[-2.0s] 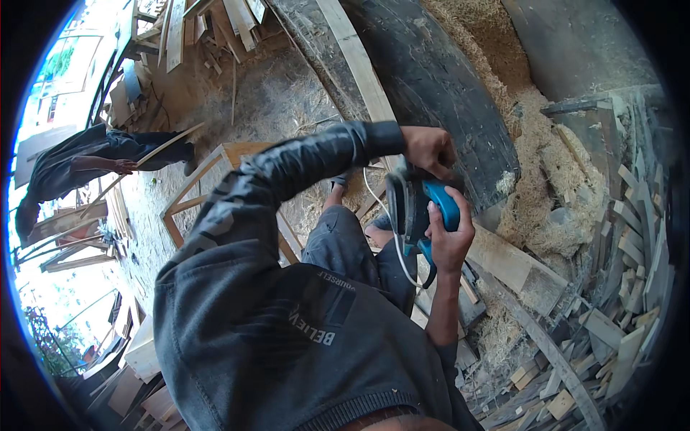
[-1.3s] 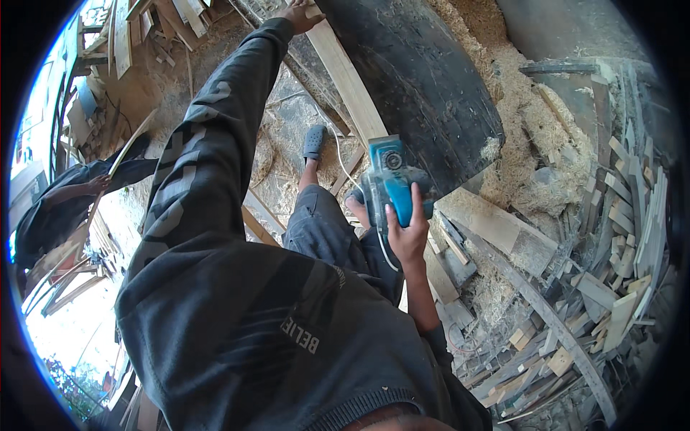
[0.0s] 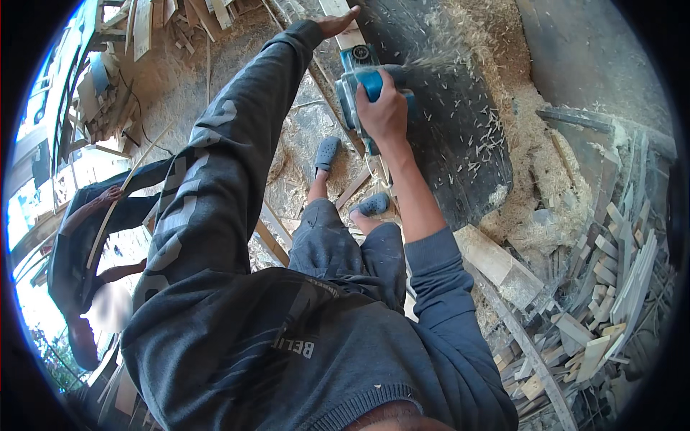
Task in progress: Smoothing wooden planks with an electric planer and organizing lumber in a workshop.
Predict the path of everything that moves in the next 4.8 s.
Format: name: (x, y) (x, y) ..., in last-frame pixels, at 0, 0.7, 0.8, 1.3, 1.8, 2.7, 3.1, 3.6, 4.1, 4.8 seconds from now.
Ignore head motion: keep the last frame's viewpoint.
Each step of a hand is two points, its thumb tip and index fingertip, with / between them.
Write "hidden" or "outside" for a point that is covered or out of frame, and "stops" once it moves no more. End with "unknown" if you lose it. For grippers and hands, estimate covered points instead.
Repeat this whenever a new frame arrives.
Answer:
blue electric planer: (367, 92) (360, 61) (358, 59) (367, 92) (333, 18) (327, 9) outside outside outside (424, 98)
long pale wooden plank: (349, 39) (376, 126) (377, 126) (345, 33) (370, 97) (363, 82) (363, 65) (380, 53) (398, 39) (354, 46)
left hand: (353, 19)/(345, 20) (401, 201)/(425, 167) (394, 207)/(429, 174) (406, 232)/(435, 211) (409, 231)/(423, 213) (389, 205)/(424, 181) (397, 208)/(422, 183) (409, 204)/(420, 193) (420, 206)/(423, 202) (329, 68)/(315, 49)
right hand: (360, 86)/(380, 70) (355, 44)/(377, 33) (351, 44)/(374, 32) (361, 85)/(383, 70) (325, 3)/outside outside outside outside outside (438, 99)/(453, 88)

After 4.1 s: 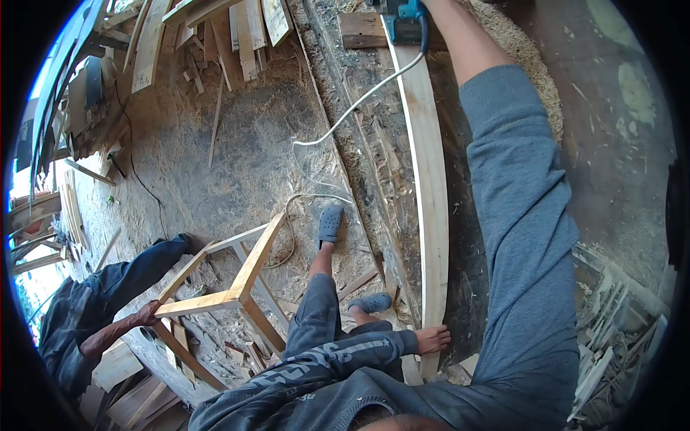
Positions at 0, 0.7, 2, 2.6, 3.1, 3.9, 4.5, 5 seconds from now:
blue electric planer: (401, 15) (474, 298) (438, 370) (441, 349) (439, 305) (430, 277) (415, 130) (393, 91)
long pale wooden plank: (428, 167) (419, 229) (394, 243) (400, 238) (413, 209) (401, 177) (417, 233) (409, 208)
left hand: (438, 347)/(440, 342) (388, 253)/(375, 227) (419, 208)/(392, 175) (422, 212)/(404, 179) (425, 207)/(416, 191) (443, 335)/(456, 324) (447, 354)/(465, 339) (447, 287)/(464, 265)
right hand: outside (486, 303)/(497, 286) (431, 385)/(446, 372) (435, 361)/(452, 345) (438, 307)/(454, 287) (431, 283)/(434, 277) (411, 122)/(415, 131) (389, 82)/(399, 93)

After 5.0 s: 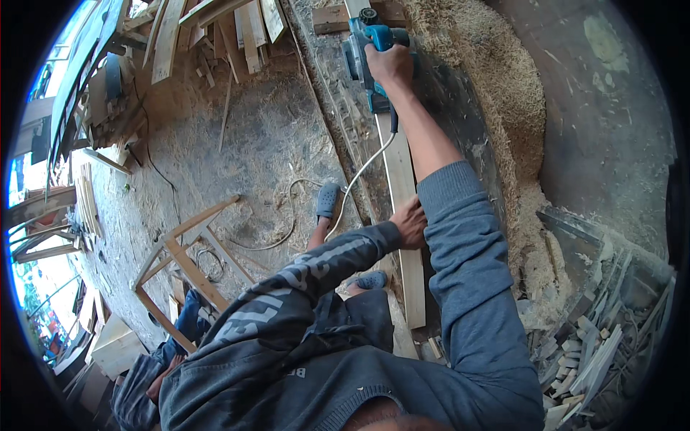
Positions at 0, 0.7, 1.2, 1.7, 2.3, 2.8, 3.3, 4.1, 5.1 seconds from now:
blue electric planer: (374, 54) outside (364, 1) (452, 290) (442, 337) (422, 360) (429, 355) (428, 336) (423, 279)
long pale wooden plank: (397, 159) (393, 109) (403, 130) (401, 156) (375, 181) (396, 213) (392, 199) (380, 182) (383, 170)
left hand: (431, 239)/(449, 218) (437, 246)/(448, 218) (433, 241)/(442, 223) (423, 157)/(381, 125) (365, 135)/(360, 123) (389, 146)/(370, 131) (377, 143)/(375, 110) (369, 130)/(363, 99) (371, 143)/(386, 131)
right hand: (368, 46)/(381, 57) outside outside/(374, 3) (452, 307)/(454, 308) (436, 357)/(438, 355) (417, 377)/(421, 377) (422, 374)/(425, 373) (426, 355)/(429, 355) (421, 302)/(424, 302)

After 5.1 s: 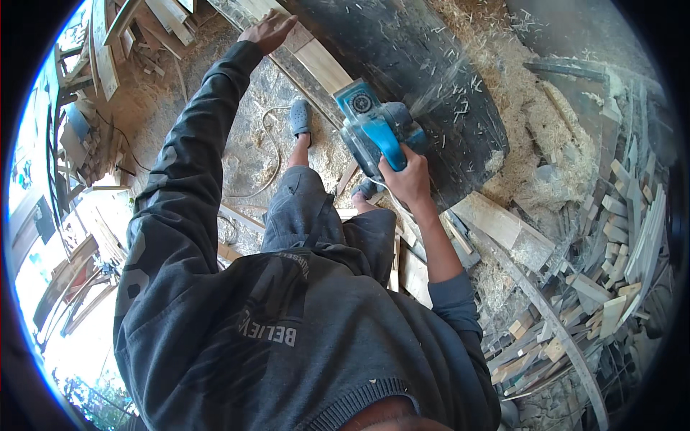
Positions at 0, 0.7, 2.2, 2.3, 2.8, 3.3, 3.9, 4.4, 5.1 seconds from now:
blue electric planer: (375, 129) (334, 76) (351, 102) (361, 107) (297, 47) (300, 46) (311, 61) (259, 2) (278, 34)
long pale wooden plank: (307, 50) (296, 30) (324, 49) (334, 52) (362, 111) (372, 108) (377, 132) (330, 59) (351, 97)
left hand: (283, 32)/(294, 17) (279, 23)/(294, 5) (434, 205)/(447, 189) (430, 209)/(445, 194) (434, 211)/(456, 196) (435, 207)/(449, 187) (436, 213)/(454, 192) (432, 211)/(446, 180) (400, 198)/(418, 175)
right hand: (383, 158)/(391, 159) (339, 91)/(349, 94) (363, 120)/(370, 117) (372, 127)/(379, 126) (298, 52)/(307, 48) (303, 50)/(314, 44) (319, 72)/(327, 69) outside (277, 36)/(290, 36)

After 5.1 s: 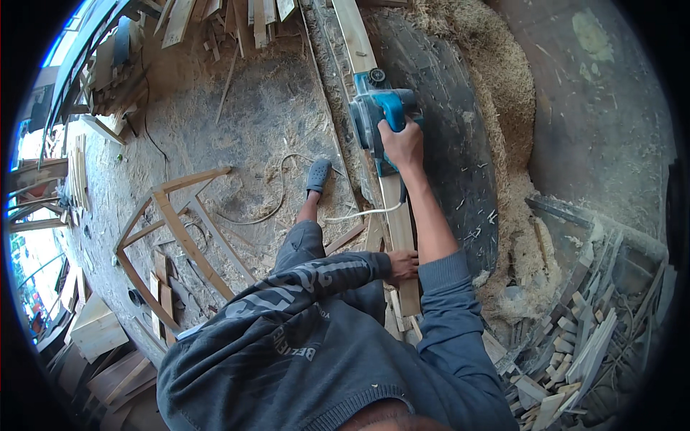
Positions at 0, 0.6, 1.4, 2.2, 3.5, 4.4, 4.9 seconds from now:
blue electric planer: (383, 114) (356, 29) outside outside (412, 185) (406, 328) (408, 314)
long pale wooden plank: (391, 187) (383, 134) (396, 116) (390, 113) (372, 109) (344, 136) (353, 138)
left hand: (398, 286)/(420, 273) (412, 284)/(420, 278) (420, 289)/(422, 285) (417, 286)/(421, 282) (378, 74)/(375, 55) (363, 55)/(350, 33) unknown
right hand: (384, 118)/(389, 122) (351, 24)/(360, 34) outside outside (410, 203)/(416, 195) (396, 349)/(400, 348) (401, 337)/(404, 335)

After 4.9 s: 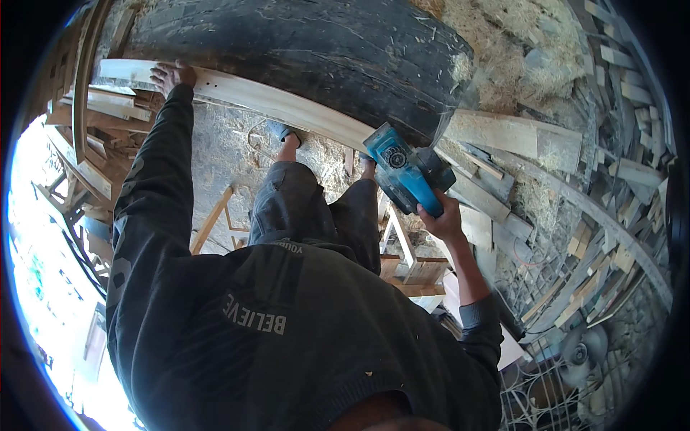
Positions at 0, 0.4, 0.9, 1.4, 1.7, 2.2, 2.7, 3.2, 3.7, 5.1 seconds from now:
blue electric planer: (408, 175) (385, 156) (341, 135) (278, 112) (242, 101) (208, 85) (196, 89) (161, 78) (121, 73) (350, 31)
long pale wooden plank: (236, 90) (234, 87) (230, 83) (222, 78) (206, 77) (176, 73) (189, 63) (247, 85) (245, 56) (198, 70)
right hand: (419, 206)/(425, 200) (399, 189)/(406, 181) (358, 165)/(368, 156) (293, 137)/(307, 133) (253, 118)/(270, 112) (205, 90)/(218, 82) (195, 92)/(207, 85) (155, 83)/(169, 73) (110, 79)/(123, 66) (356, 28)/(366, 31)

